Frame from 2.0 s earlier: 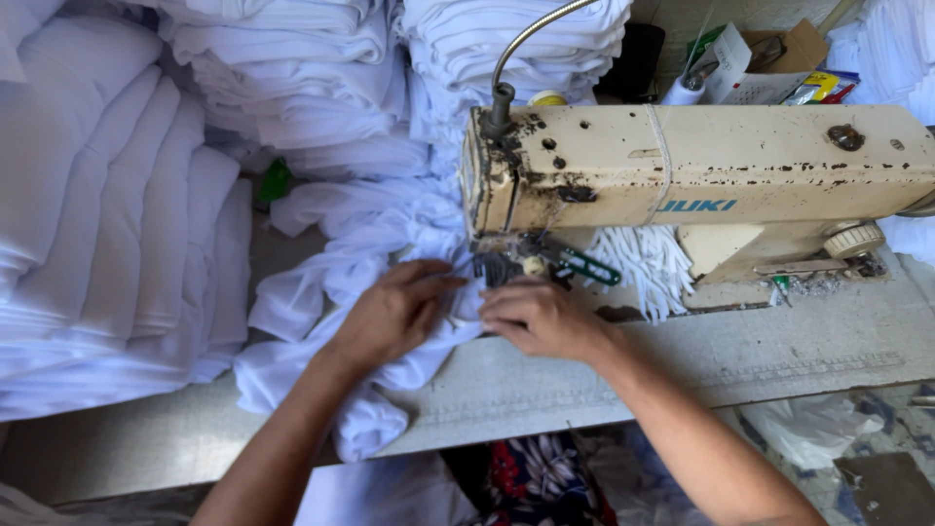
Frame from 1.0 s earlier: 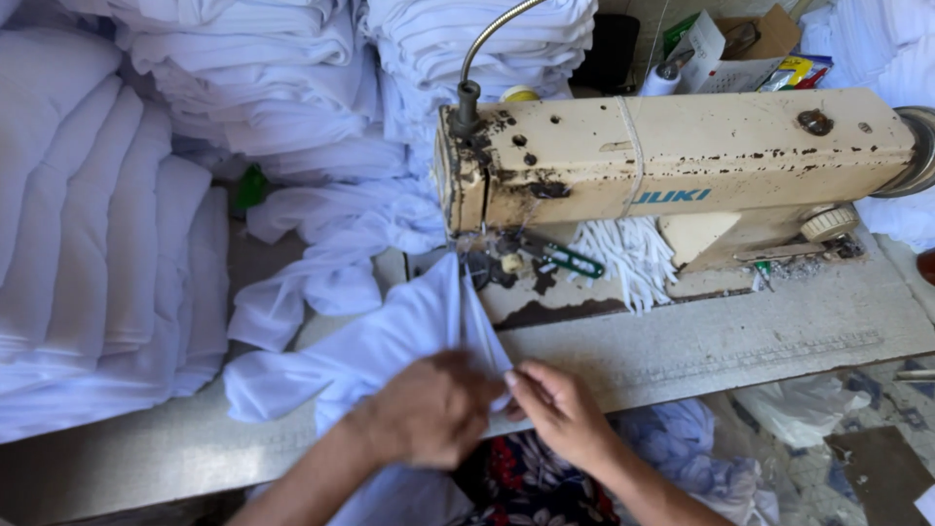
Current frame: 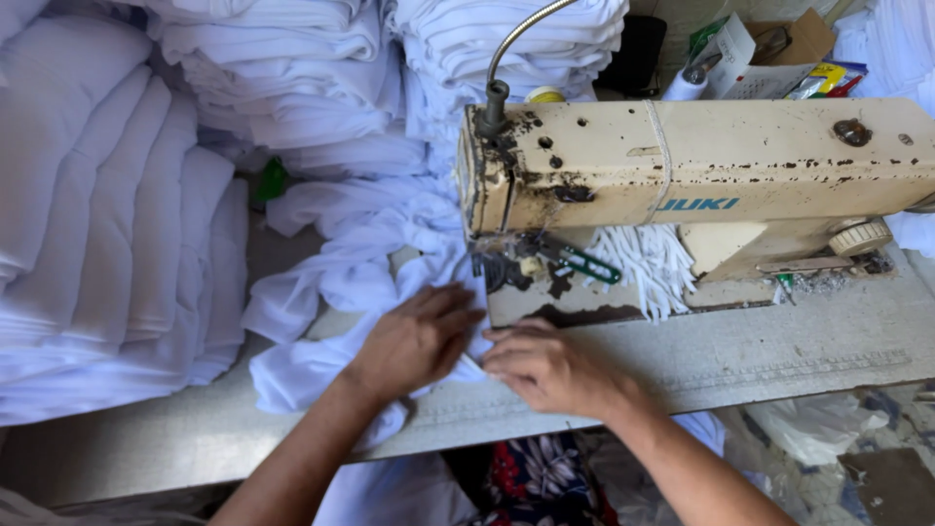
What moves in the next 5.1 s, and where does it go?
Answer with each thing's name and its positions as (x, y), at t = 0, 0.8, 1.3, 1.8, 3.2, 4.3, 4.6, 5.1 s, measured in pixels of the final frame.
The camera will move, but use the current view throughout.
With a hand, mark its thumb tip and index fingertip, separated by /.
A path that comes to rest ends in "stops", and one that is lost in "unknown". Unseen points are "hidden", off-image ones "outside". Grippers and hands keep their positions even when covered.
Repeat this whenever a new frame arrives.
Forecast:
white fabric piece: (373, 339) (360, 344) (409, 362) (383, 347) (387, 338) (387, 340) (388, 337) (362, 270)
left hand: (469, 333)/(483, 318) (492, 340)/(496, 301) (489, 464)/(513, 428) (461, 350)/(482, 332) (463, 365)/(490, 339) (470, 351)/(457, 341) (471, 368)/(491, 343) (447, 273)/(452, 260)
right hand: (490, 373)/(482, 373) (489, 394)/(475, 390) (512, 403)/(518, 335) (489, 427)/(481, 419) (501, 422)/(492, 415) (487, 463)/(494, 452) (488, 441)/(493, 427) (445, 370)/(444, 331)

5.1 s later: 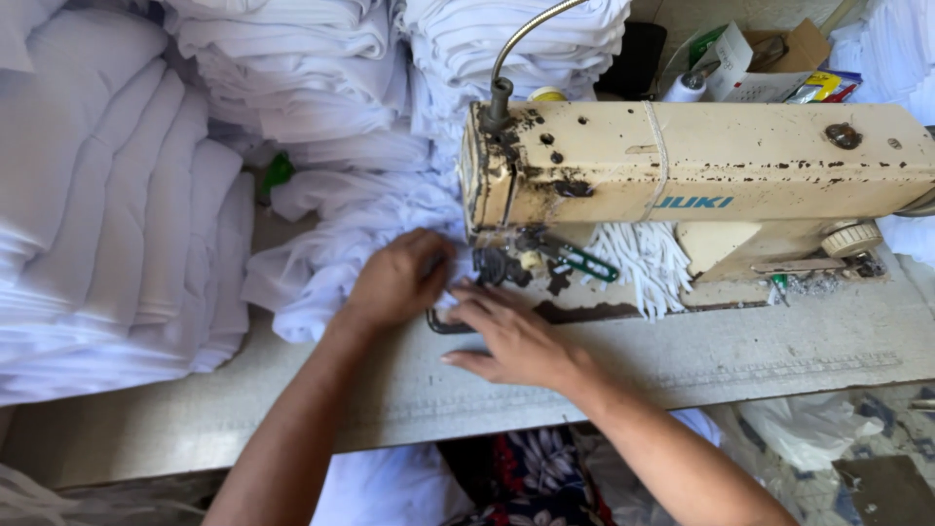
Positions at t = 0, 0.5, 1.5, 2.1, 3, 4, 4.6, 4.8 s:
white fabric piece: hidden (399, 513) outside outside outside (513, 392) (509, 380) (513, 377)
left hand: (449, 267)/(454, 254) (418, 505)/(428, 495) outside outside outside/(343, 472) (483, 310)/(480, 304) (472, 266)/(476, 253) (473, 301)/(484, 281)
right hand: (445, 360)/(445, 322) (465, 504)/(444, 462) (453, 487)/(451, 471) (427, 489)/(409, 508) (526, 519)/(496, 495) (518, 301)/(527, 296) (668, 278)/(657, 254) (659, 274)/(657, 269)

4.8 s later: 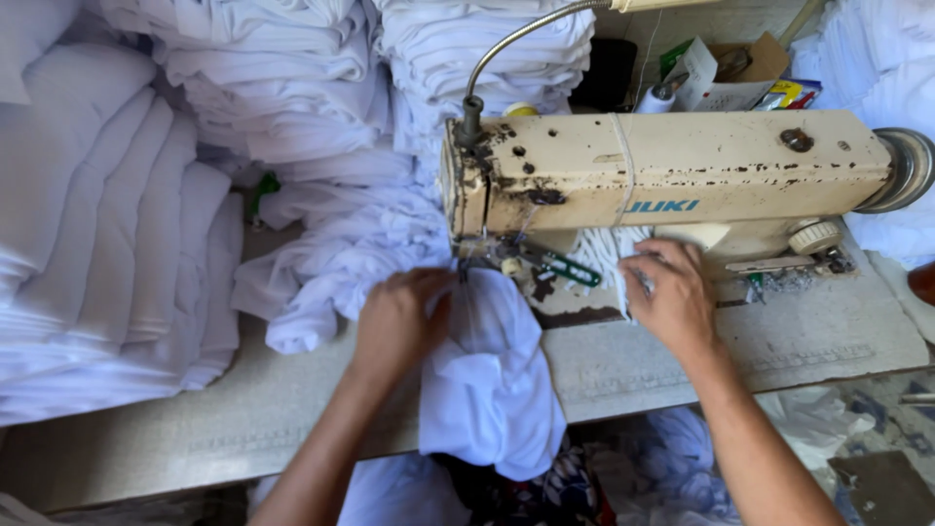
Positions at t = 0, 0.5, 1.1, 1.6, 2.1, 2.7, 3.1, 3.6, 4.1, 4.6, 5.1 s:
white fabric piece: (489, 373) (482, 373) (482, 373) (482, 373) (482, 373) (489, 384) (487, 379) (485, 380) (482, 383) (486, 377) (453, 390)
white elastic strip: (625, 285) (450, 416) (444, 384) (476, 434) (454, 420) (471, 296) (468, 290) (466, 282) hidden hidden hidden
left hand: (448, 301)/(458, 282) (426, 414)/(427, 405) (288, 387)/(293, 377) (458, 401)/(456, 353) (461, 390)/(473, 356) (465, 294)/(461, 295) (458, 296)/(454, 288) (445, 295)/(457, 285) (454, 285)/(457, 281) (509, 309)/(478, 264) (479, 311)/(476, 285)
right hand: (626, 270)/(623, 265) (458, 426)/(448, 419) (568, 364)/(569, 352) (494, 397)/(481, 389) (468, 396)/(471, 386) (478, 297)/(476, 295) (473, 295)/(474, 280) (493, 284)/(468, 284) (500, 291)/(480, 283) (734, 293)/(731, 278) (553, 284)/(551, 260)

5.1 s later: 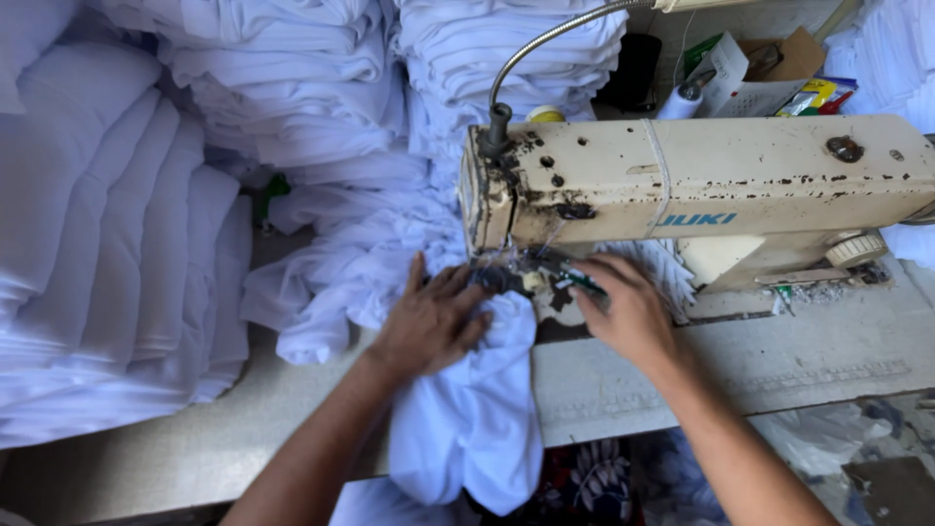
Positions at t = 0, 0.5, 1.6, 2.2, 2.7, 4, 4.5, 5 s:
white fabric piece: (467, 402) (437, 394) (421, 350) (389, 379) (414, 386) (387, 353) (383, 363) (409, 376)
green thread snips: (584, 283) (524, 287) (579, 286) stops
left hand: (495, 319)/(492, 291) (480, 307)/(488, 300) (338, 422)/(373, 372) (466, 338)/(475, 334) (497, 494)/(529, 440) (411, 348)/(415, 324) (471, 339)/(466, 331) (507, 488)/(515, 440)
right hand: (572, 291)/(570, 265) (525, 295)/(539, 276) (507, 380)/(494, 370) (505, 430)/(494, 419) (518, 424)/(514, 374) (479, 335)/(461, 309) (491, 434)/(490, 441) (521, 432)/(498, 413)

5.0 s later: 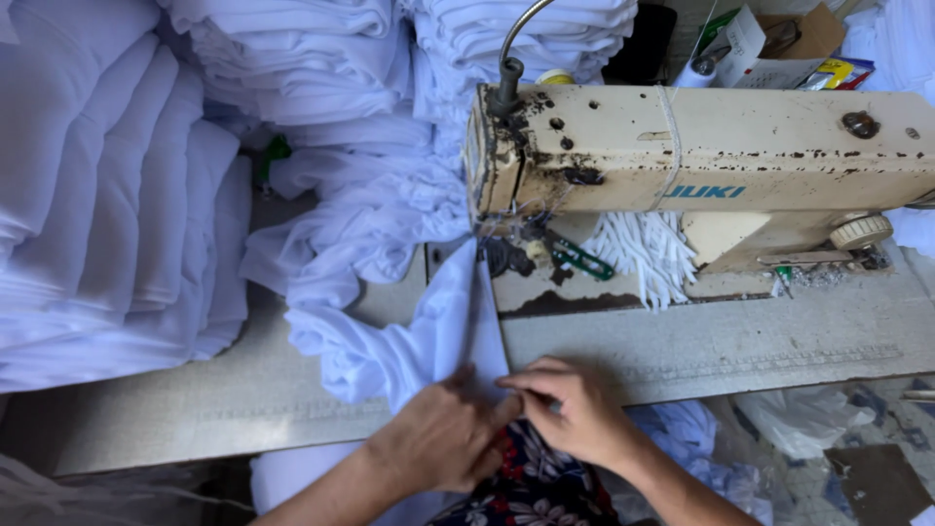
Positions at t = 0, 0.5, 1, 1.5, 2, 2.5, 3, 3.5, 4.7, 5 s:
white fabric piece: (409, 343) (387, 311) (390, 302) (392, 313) (414, 332) (411, 337) (393, 309) (385, 278) (377, 282) (392, 305)
left hand: (504, 452)/(513, 406) (470, 326)/(483, 309) (415, 312)/(416, 301) (492, 341)/(482, 331) (513, 433)/(519, 407) (511, 452)/(513, 419) (477, 331)/(488, 306) (448, 313)/(430, 314) (446, 314)/(452, 305) (484, 358)/(470, 343)
right hand: (519, 399)/(497, 380) (497, 360)/(481, 361) (475, 326)/(462, 300) (504, 396)/(501, 397) (518, 378)/(518, 335) (517, 400)/(492, 380) (495, 378)/(488, 372) (499, 301)/(479, 271) (487, 303)/(471, 297) (489, 407)/(471, 399)

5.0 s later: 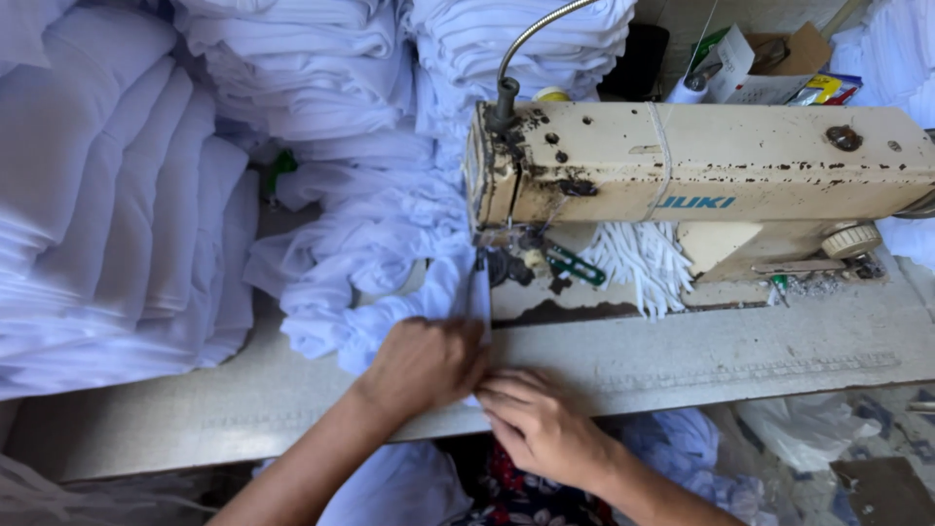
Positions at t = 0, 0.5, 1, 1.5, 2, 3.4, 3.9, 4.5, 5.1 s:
white fabric piece: (392, 310) (383, 287) (386, 259) (379, 272) stops
white fabric piece: hidden hidden hidden (411, 493) (410, 489) outside (417, 490) (519, 417) (507, 370)
left hand: (482, 362)/(468, 348) (468, 311)/(478, 301) (434, 288)/(444, 272) (430, 471)/(421, 468) (393, 467)/(399, 473) outside/(616, 509) (456, 505)/(462, 419) (486, 360)/(485, 361) (460, 248)/(465, 235)
right hand: (487, 409)/(469, 401) (489, 354)/(471, 353) (454, 444)/(433, 386) (432, 471)/(424, 446) (420, 481)/(430, 466) outside outside/(477, 483) (541, 350)/(545, 354) (593, 258)/(599, 248)

